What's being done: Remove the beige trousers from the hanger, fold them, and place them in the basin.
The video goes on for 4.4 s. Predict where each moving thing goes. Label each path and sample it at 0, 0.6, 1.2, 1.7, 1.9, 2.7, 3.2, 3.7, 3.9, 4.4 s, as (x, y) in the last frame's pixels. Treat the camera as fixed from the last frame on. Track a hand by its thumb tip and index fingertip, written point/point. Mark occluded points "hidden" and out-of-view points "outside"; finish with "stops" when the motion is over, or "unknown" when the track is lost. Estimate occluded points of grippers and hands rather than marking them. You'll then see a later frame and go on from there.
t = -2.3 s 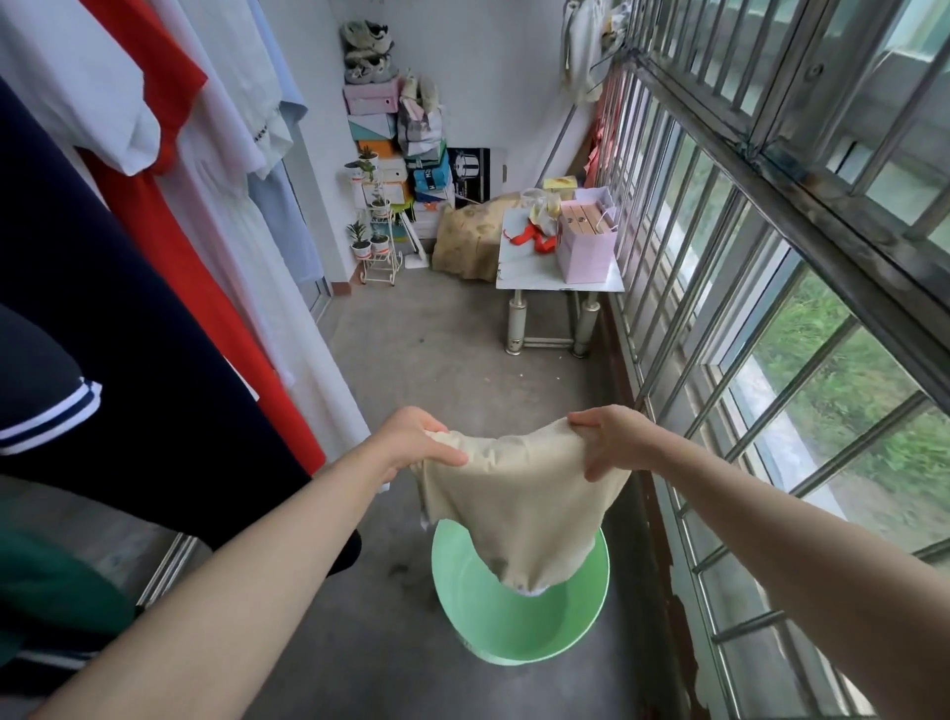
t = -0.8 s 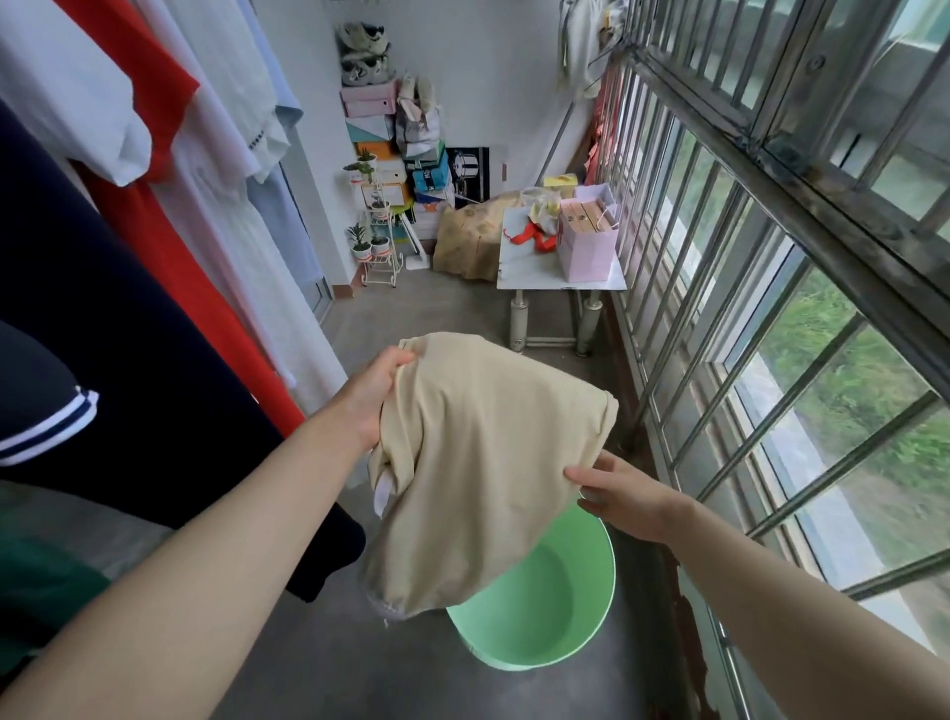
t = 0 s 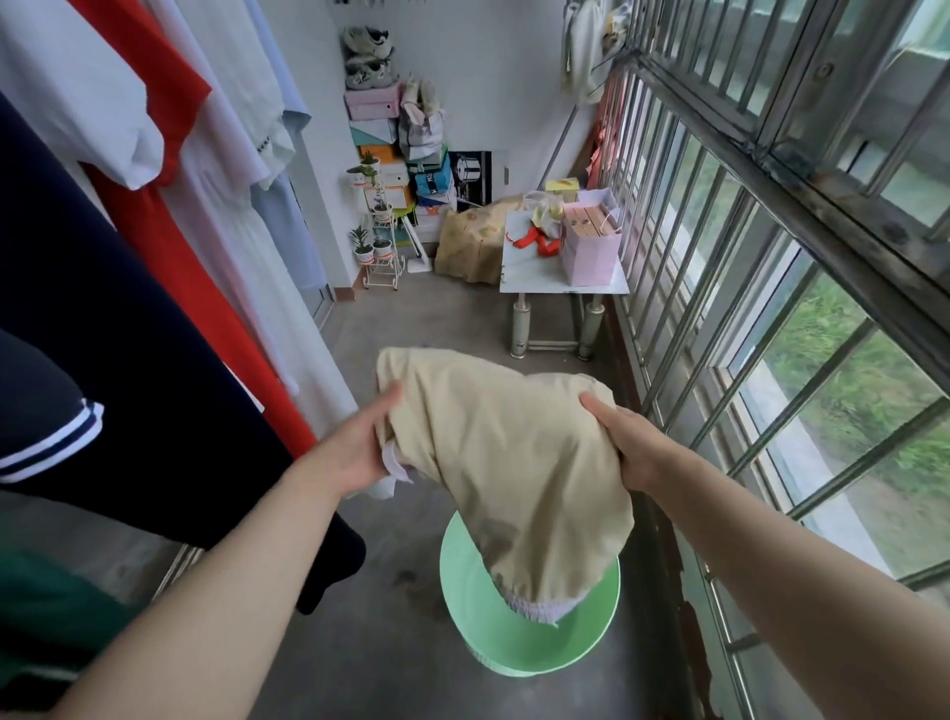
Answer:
beige trousers: (520, 468) (523, 495) (517, 515) (515, 515) (522, 515) (523, 522) (529, 617) (519, 586) stops
left hand: (411, 372)/(437, 393) (449, 450)/(442, 408) (423, 469)/(439, 461) (440, 477)/(451, 463) (452, 481)/(461, 467) (486, 533)/(485, 521) (489, 615)/(497, 603) (479, 568)/(482, 585) (509, 574)/(487, 594) (507, 589)/(508, 599)
right hand: (575, 396)/(566, 408) (565, 453)/(569, 411) (568, 473)/(581, 456) (570, 488)/(572, 482) (576, 493)/(578, 486) (571, 545)/(567, 537) (554, 615)/(561, 612) (534, 571)/(549, 553) (537, 574)/(552, 567) (542, 571)/(553, 579)

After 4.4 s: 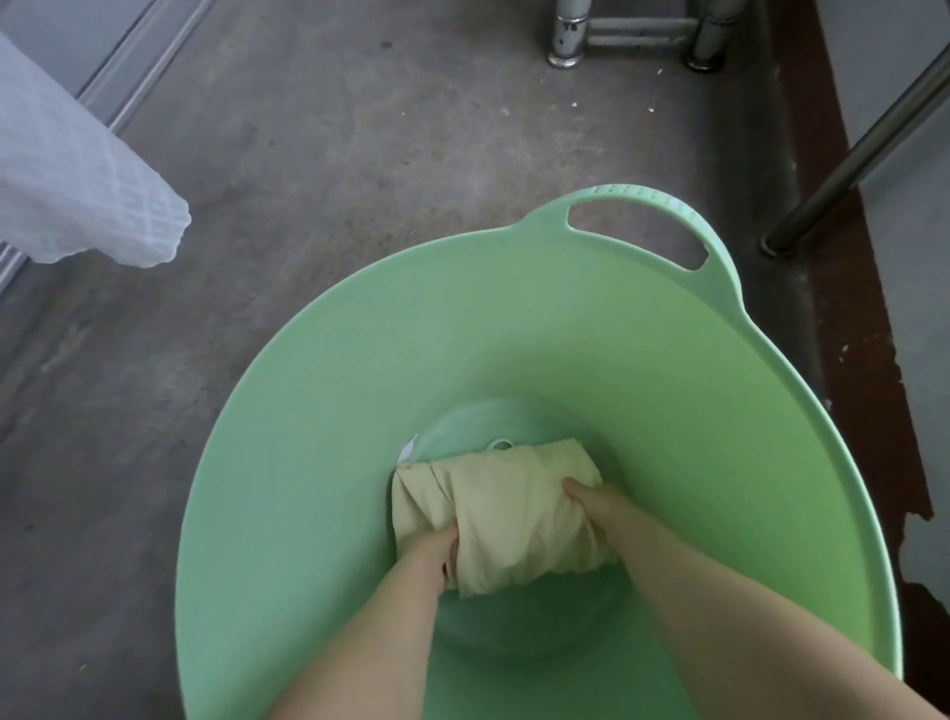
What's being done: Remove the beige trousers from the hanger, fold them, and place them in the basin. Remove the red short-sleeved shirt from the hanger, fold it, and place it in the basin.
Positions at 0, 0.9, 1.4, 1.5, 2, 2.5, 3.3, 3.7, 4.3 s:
beige trousers: (502, 515) (509, 541) (521, 455) (520, 475) (527, 467) (528, 451) (522, 465) (527, 464) (487, 395)
left hand: (472, 510)/(474, 530) (471, 522)/(475, 572) (464, 492)/(463, 472) (468, 518)/(469, 503) (462, 480)/(468, 471) (459, 516)/(464, 480) (515, 515)/(487, 425) (499, 487)/(481, 427) (320, 481)/(351, 510)
right hand: (558, 478)/(580, 490) (551, 541)/(595, 559) (595, 452)/(585, 445) (589, 463)/(586, 473) (588, 468)/(609, 466) (602, 479)/(610, 443) (549, 491)/(578, 415) (586, 463)/(575, 419) (530, 607)/(469, 537)

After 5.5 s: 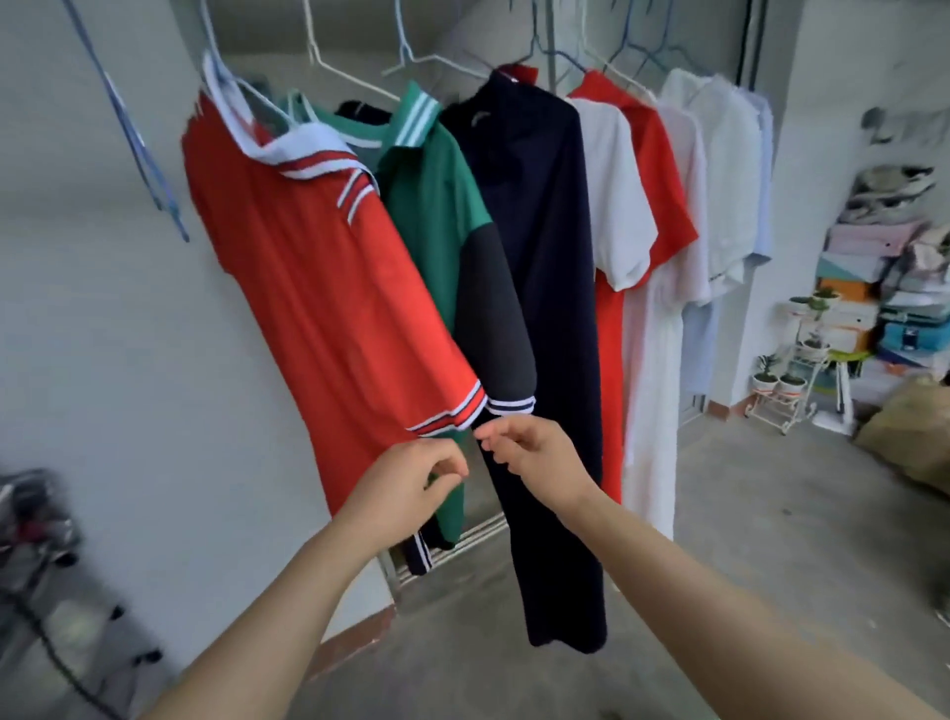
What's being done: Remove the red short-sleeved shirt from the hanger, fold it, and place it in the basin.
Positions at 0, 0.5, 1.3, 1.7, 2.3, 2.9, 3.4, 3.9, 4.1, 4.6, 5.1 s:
red short-sleeved shirt with white collar: (349, 304) (331, 346) (319, 326) (333, 330) (318, 352) (296, 360) (303, 389) (351, 516) (367, 558) (519, 599) (740, 650)
pale blue wire hanger: (237, 82) (237, 82) (237, 82) (300, 122) (346, 130) (346, 130) (363, 117) (301, 176) (301, 176) (301, 176) hidden
left hand: (457, 477)/(469, 479) (327, 276)/(336, 276) (286, 127)/(294, 168) (332, 145)/(350, 159) (350, 265)/(320, 208) (259, 298)/(257, 313) (292, 223)/(268, 226) (389, 413)/(381, 417) (407, 472)/(411, 471) (580, 491)/(594, 484) (700, 516)/(699, 499)
right hand: (494, 442)/(477, 442) (371, 211)/(361, 206) (295, 179)/(295, 184) (370, 257)/(385, 233) (338, 293)/(330, 293) (300, 284)/(305, 264) (275, 157)/(251, 178) (378, 368)/(374, 361) (433, 449)/(423, 431) (591, 575)/(603, 554) (937, 604)/(934, 648)

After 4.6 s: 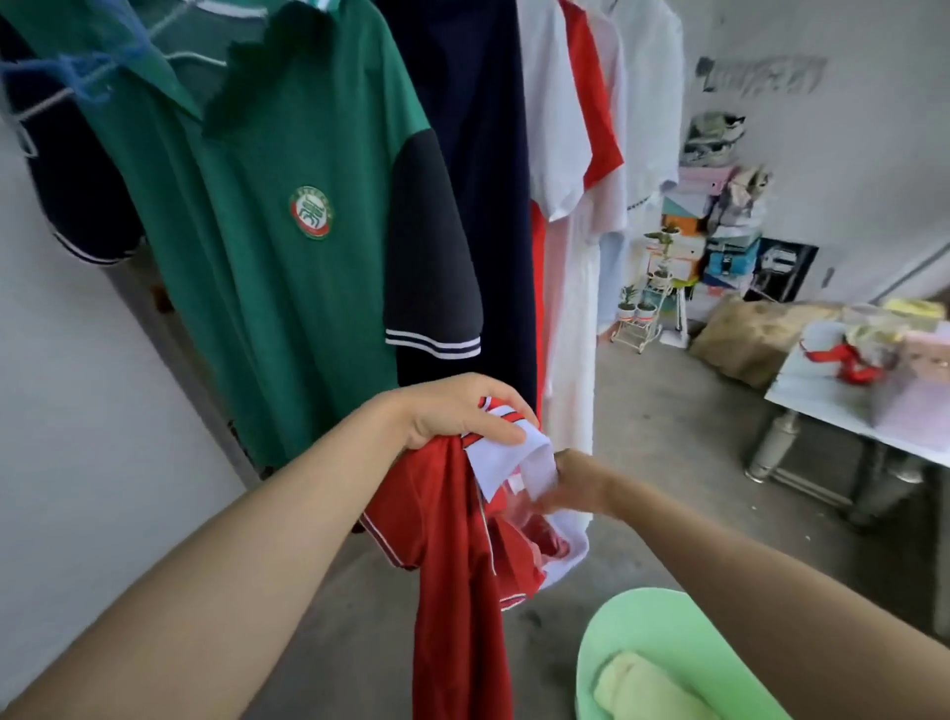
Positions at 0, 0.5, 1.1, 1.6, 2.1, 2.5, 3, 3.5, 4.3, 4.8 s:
red short-sleeved shirt with white collar: (463, 557) (665, 548) (742, 545) (739, 524) (745, 526) (752, 506) (769, 519) (782, 522) (786, 516) (795, 537)
left hand: (521, 438)/(534, 428) (625, 439)/(624, 424) (698, 425)/(660, 419) (716, 376)/(691, 381) (665, 396)/(678, 393) (661, 384)/(684, 387) (664, 421)/(701, 410) (715, 412)/(710, 410) (738, 415)/(719, 405) (796, 415)/(775, 420)
right hand: (530, 515)/(535, 491) (799, 474)/(793, 508) (893, 528)/(900, 498) (921, 527)/(948, 533) outside/(935, 528) outside/(908, 498) (927, 526)/(914, 506) (916, 506)/outside (914, 476)/(912, 500) (867, 449)/(839, 468)

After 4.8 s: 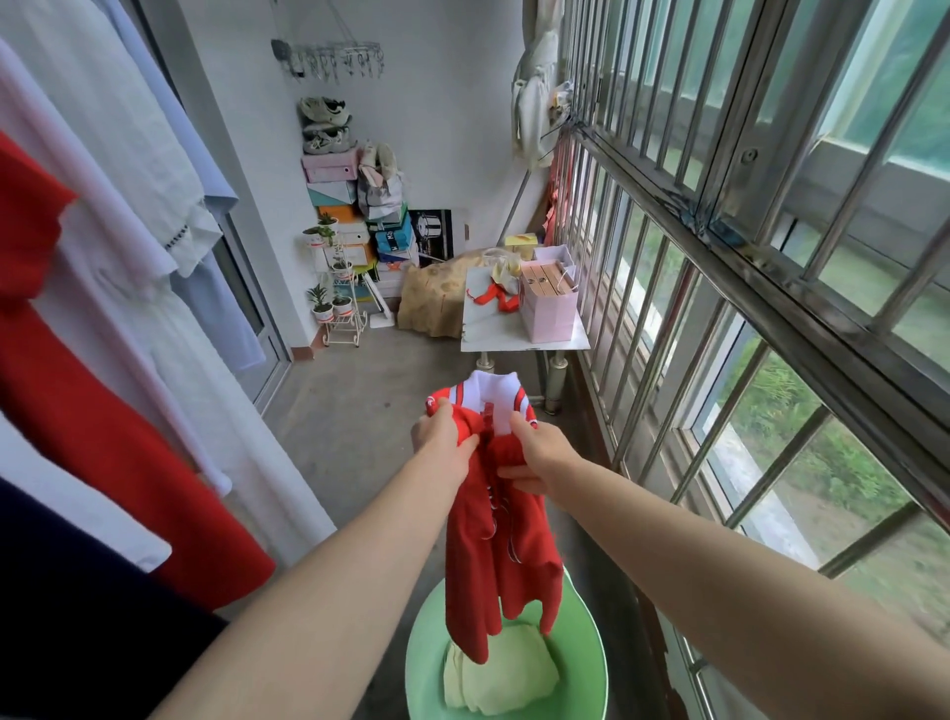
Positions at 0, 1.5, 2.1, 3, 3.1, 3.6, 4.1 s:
red short-sleeved shirt with white collar: (497, 520) (488, 525) (498, 521) (497, 518) (495, 515) (510, 548) (468, 526)
left hand: (456, 405)/(446, 412) (451, 428)/(482, 399) (471, 430)/(480, 408) (461, 390)/(476, 372) (440, 371)/(456, 363) (448, 467)/(447, 453) (407, 434)/(436, 432)
right hand: (510, 414)/(503, 436) (512, 438)/(499, 426) (513, 398)/(501, 385) (518, 491)/(511, 469) (513, 475)/(504, 464) (529, 438)/(519, 450) (528, 437)/(506, 422)

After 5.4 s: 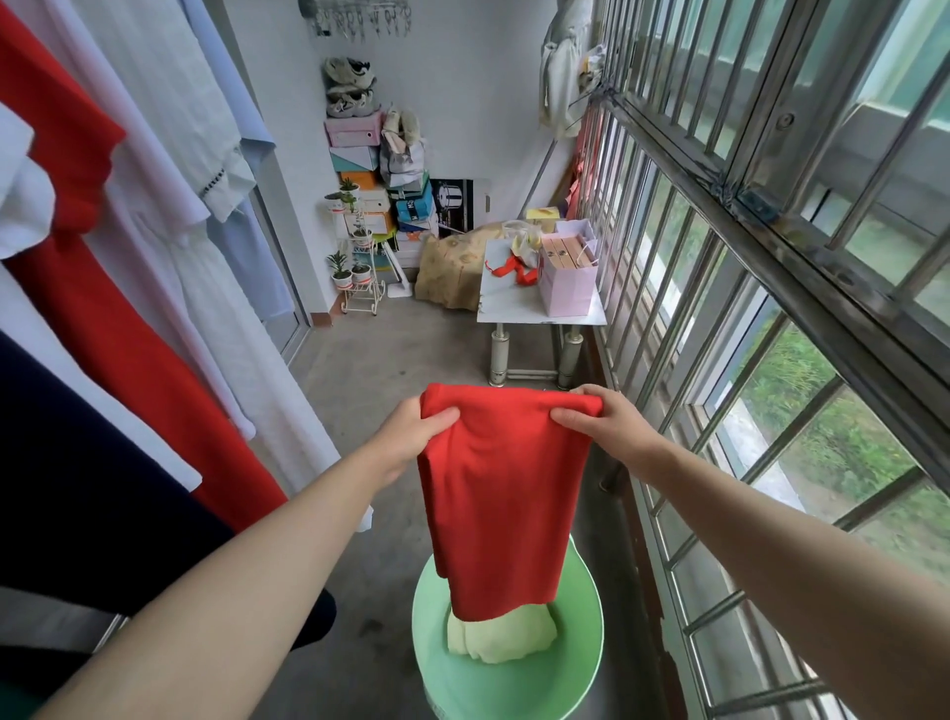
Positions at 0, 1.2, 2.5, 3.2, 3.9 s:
red short-sleeved shirt with white collar: (502, 497) (500, 502) (486, 527) (497, 503) (528, 479)
left hand: (457, 411)/(465, 403) (431, 360)/(474, 379) (433, 485)/(460, 474) (430, 475)/(457, 474) (426, 428)/(449, 464)
right hand: (550, 416)/(561, 414) (540, 432)/(529, 435) (560, 515)/(532, 478) (550, 462)/(552, 460) (554, 402)/(534, 424)

